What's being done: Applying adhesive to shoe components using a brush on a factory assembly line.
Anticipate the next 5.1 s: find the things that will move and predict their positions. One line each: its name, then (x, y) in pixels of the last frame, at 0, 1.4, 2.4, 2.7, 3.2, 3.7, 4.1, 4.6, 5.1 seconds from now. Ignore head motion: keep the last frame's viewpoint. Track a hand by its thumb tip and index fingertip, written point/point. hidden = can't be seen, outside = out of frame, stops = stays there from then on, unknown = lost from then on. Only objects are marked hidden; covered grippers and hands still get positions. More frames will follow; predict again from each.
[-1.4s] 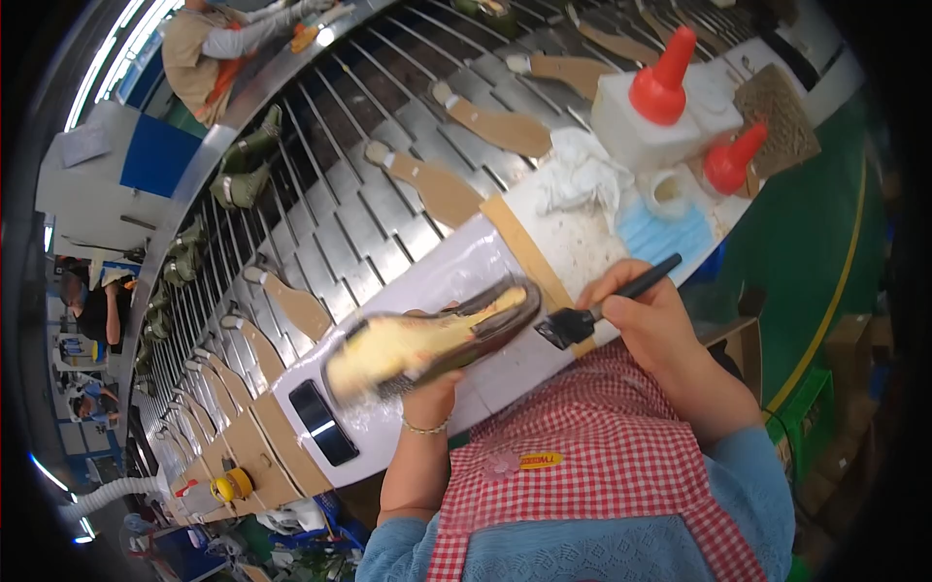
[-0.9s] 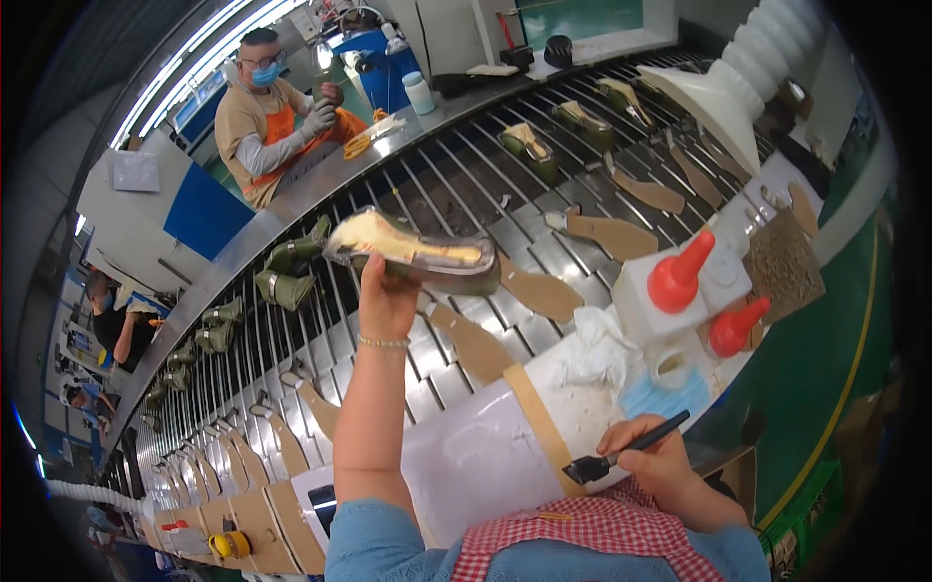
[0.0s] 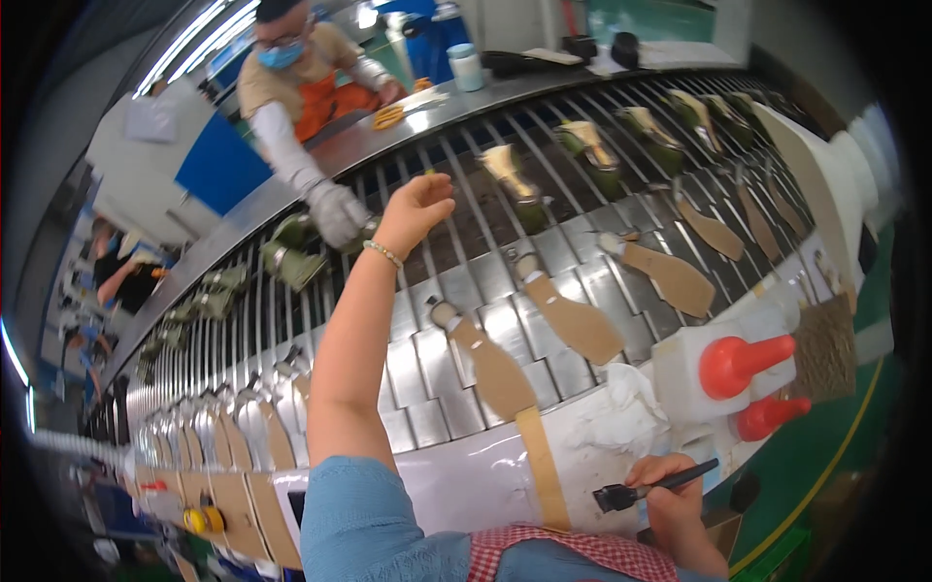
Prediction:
black glue brush: (652, 486) (709, 442) (723, 449) outside outside outside outside outside outside
strappy sandal on green last: (364, 233) (390, 485) (481, 564) (503, 565) (499, 570) (492, 568) (452, 564) outside outside
left hand: (449, 200)/(445, 179) (392, 502)/(380, 458) (524, 576)/(481, 518) (531, 572)/(491, 527) (529, 574)/(487, 538) (519, 566)/(481, 533) outside/(470, 527) outside/(502, 579) outside/(501, 580)
right hand: (645, 496)/(648, 478) (700, 452)/(709, 438) (742, 451)/(728, 451) outside outside outside outside outside outside

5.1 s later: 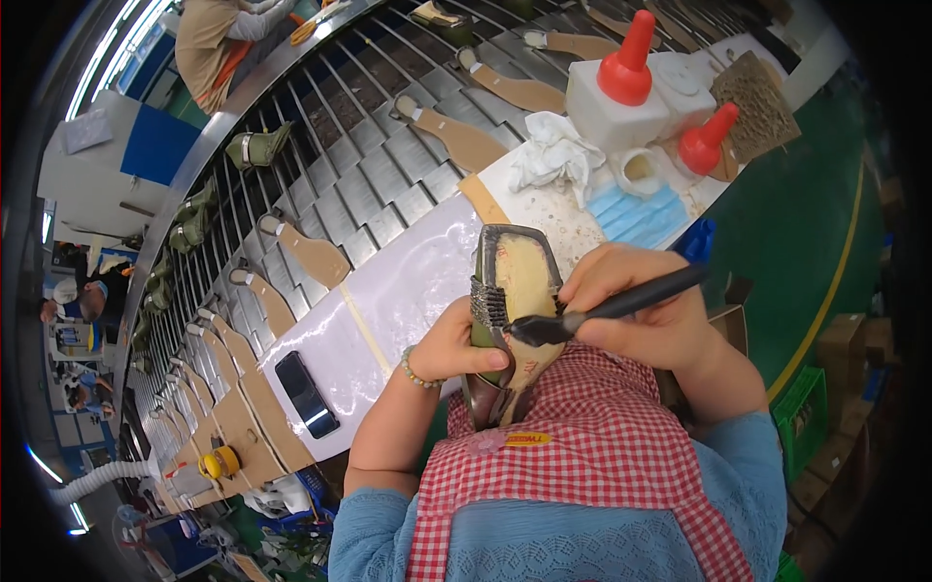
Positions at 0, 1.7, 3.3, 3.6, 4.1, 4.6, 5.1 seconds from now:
black glue brush: (604, 308) (505, 309) (503, 319) (500, 317) (494, 331) (487, 339) (504, 320)
strappy sandal on green last: (510, 323) (418, 343) hidden (398, 350) (395, 352) (391, 355) (392, 359)
left hand: (505, 359)/(526, 307) (413, 350)/(420, 326) unknown
right hand: (585, 333)/(587, 308) (481, 348)/(493, 314) (502, 311)/(490, 313) (501, 320)/(487, 305) (489, 333)/(480, 318) (478, 340)/(471, 332) (495, 331)/(486, 310)

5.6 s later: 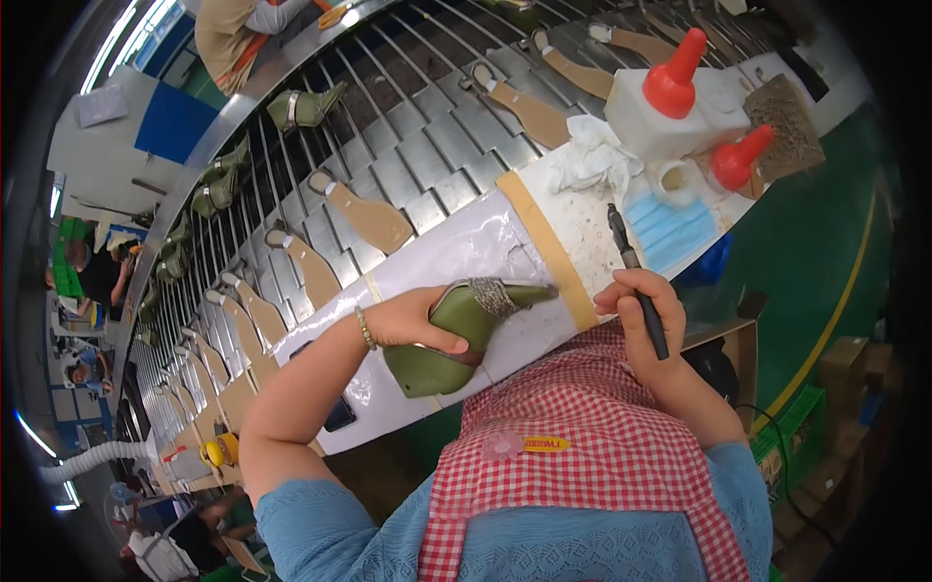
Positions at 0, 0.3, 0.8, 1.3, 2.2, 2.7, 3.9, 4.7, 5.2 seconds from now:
black glue brush: (636, 279) (703, 258) (710, 188) (697, 192) (718, 194) (634, 344) (651, 328) (552, 327) (558, 338)
strappy sandal on green last: (456, 329) (458, 275) (485, 314) (451, 320) (474, 299) (523, 306) (439, 285) (456, 376) (455, 380)
left hand: (464, 348)/(475, 320) (398, 275)/(460, 262) (425, 300)/(501, 281) (401, 293)/(466, 270) (429, 265)/(485, 250) (499, 280)/(525, 262) (433, 307)/(426, 263) (497, 393)/(444, 332) (495, 401)/(446, 340)
right hand: (621, 300)/(616, 273) (689, 267)/(694, 224) (709, 191)/(715, 183) (694, 205)/(697, 190) (742, 198)/(728, 198) (624, 363)/(623, 335) (649, 344)/(645, 311) (534, 338)/(537, 323) (537, 344)/(538, 332)

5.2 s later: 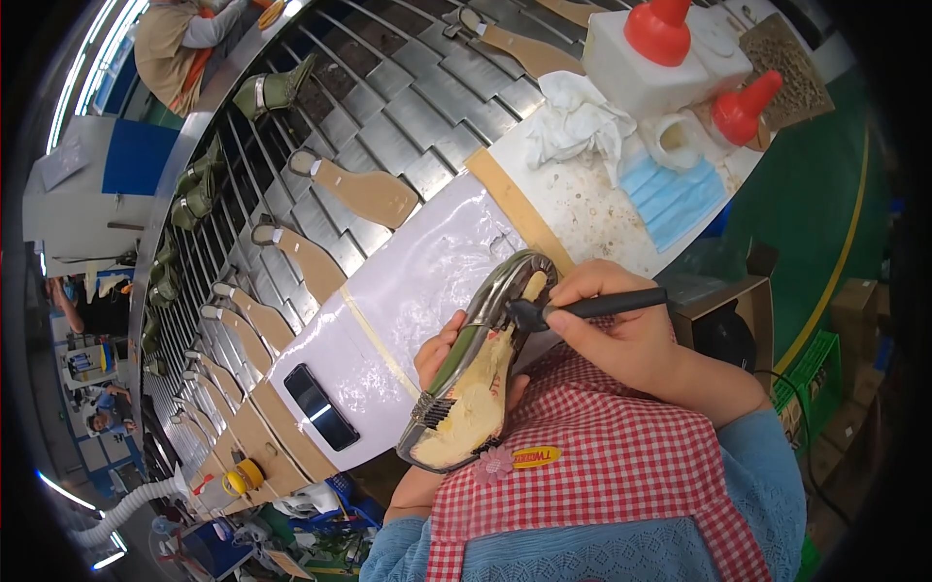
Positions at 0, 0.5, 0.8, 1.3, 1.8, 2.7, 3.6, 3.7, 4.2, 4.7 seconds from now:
black glue brush: (585, 308) (613, 276) (654, 248) (626, 150) (586, 128) (724, 123) (708, 151) (708, 157) (742, 195) (599, 399)
strappy sandal on green last: (475, 364) (406, 311) (353, 138) outside outside stops
strappy sandal on green last: (271, 92) (271, 92) (271, 92) (271, 92) (271, 77) (246, 208) (390, 322) (400, 333) (500, 345) (500, 355)
left hand: (521, 380)/(459, 324) (419, 334)/(395, 288) (318, 142)/(330, 112) (365, 4)/outside (288, 72)/(290, 49) (194, 232)/(217, 194) (462, 317)/(382, 262) (468, 332)/(397, 262) (499, 332)/(450, 300) (508, 342)/(463, 314)
right hand: (562, 318)/(563, 304) (594, 293)/(595, 264) (644, 266)/(643, 243) (613, 170)/(608, 149) (575, 138)/(579, 126) (705, 135)/(717, 120) (701, 153)/(701, 142) (708, 151)/(704, 148) (772, 194)/(750, 190) (565, 422)/(567, 396)

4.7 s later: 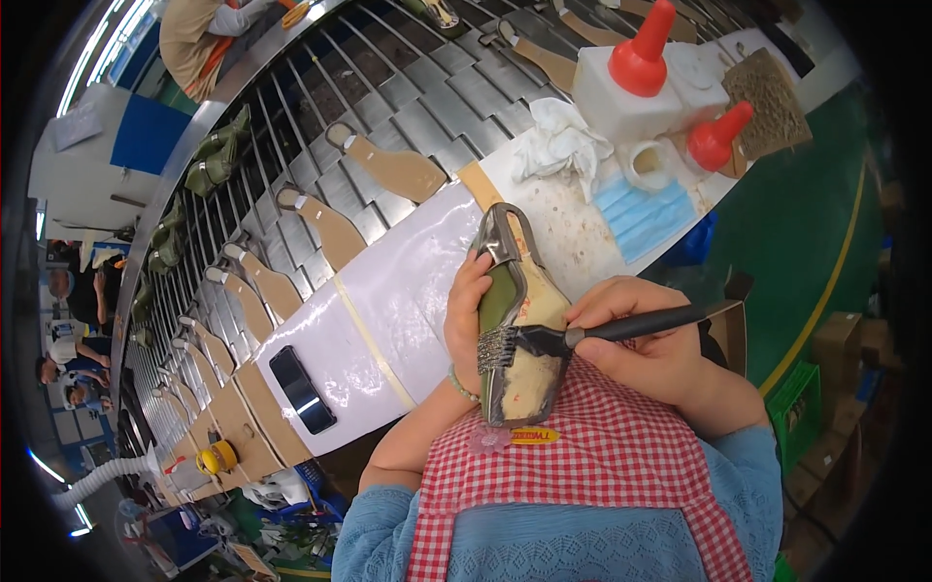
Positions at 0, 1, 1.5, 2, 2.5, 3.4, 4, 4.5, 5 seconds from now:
black glue brush: (612, 330) (639, 268) (593, 338) (603, 349) (684, 176) (669, 177) (568, 380) (559, 402) (552, 402)
strappy sandal on green last: (517, 317) (420, 303) (464, 319) (501, 332) (463, 327) (435, 318) (473, 329) (476, 344) (475, 350)
left hand: (522, 309)/(486, 279) (371, 321)/(448, 235) unknown
right hand: (584, 353)/(586, 328) (664, 269)/(643, 248) (554, 351)/(565, 326) (567, 365)/(577, 343) (668, 187)/(679, 172) (694, 173)/(680, 183) (555, 403)/(554, 376) (531, 415)/(536, 396) (525, 425)/(528, 404)

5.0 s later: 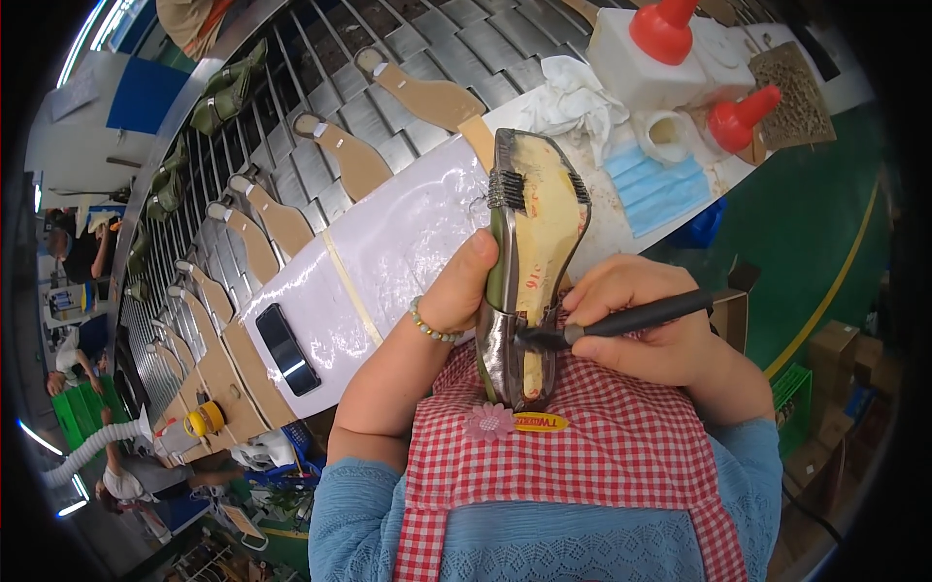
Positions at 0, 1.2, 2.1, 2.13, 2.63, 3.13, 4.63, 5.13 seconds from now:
black glue brush: (615, 323) (555, 263) (545, 280) (545, 278) (605, 247) (617, 170) (652, 194) (680, 145)
strappy sandal on green last: (530, 266) (433, 321) (432, 330) (432, 328) (363, 158) outside outside outside
strappy sandal on green last: hidden hidden hidden hidden (280, 31) (280, 31) (373, 263) (366, 258)
left hand: (478, 226)/(550, 231) (466, 360)/(419, 276) (474, 368)/(419, 289) (477, 370)/(418, 289) (280, 155)/(322, 114) outside (296, 176)/(317, 185) (359, 249)/(365, 222)
right hand: (584, 351)/(591, 325) (535, 274)/(538, 254) (510, 305)/(513, 289) (513, 301)/(516, 285) (586, 257)/(592, 236) (599, 188)/(601, 166) (639, 202)/(648, 177) (671, 155)/(680, 139)

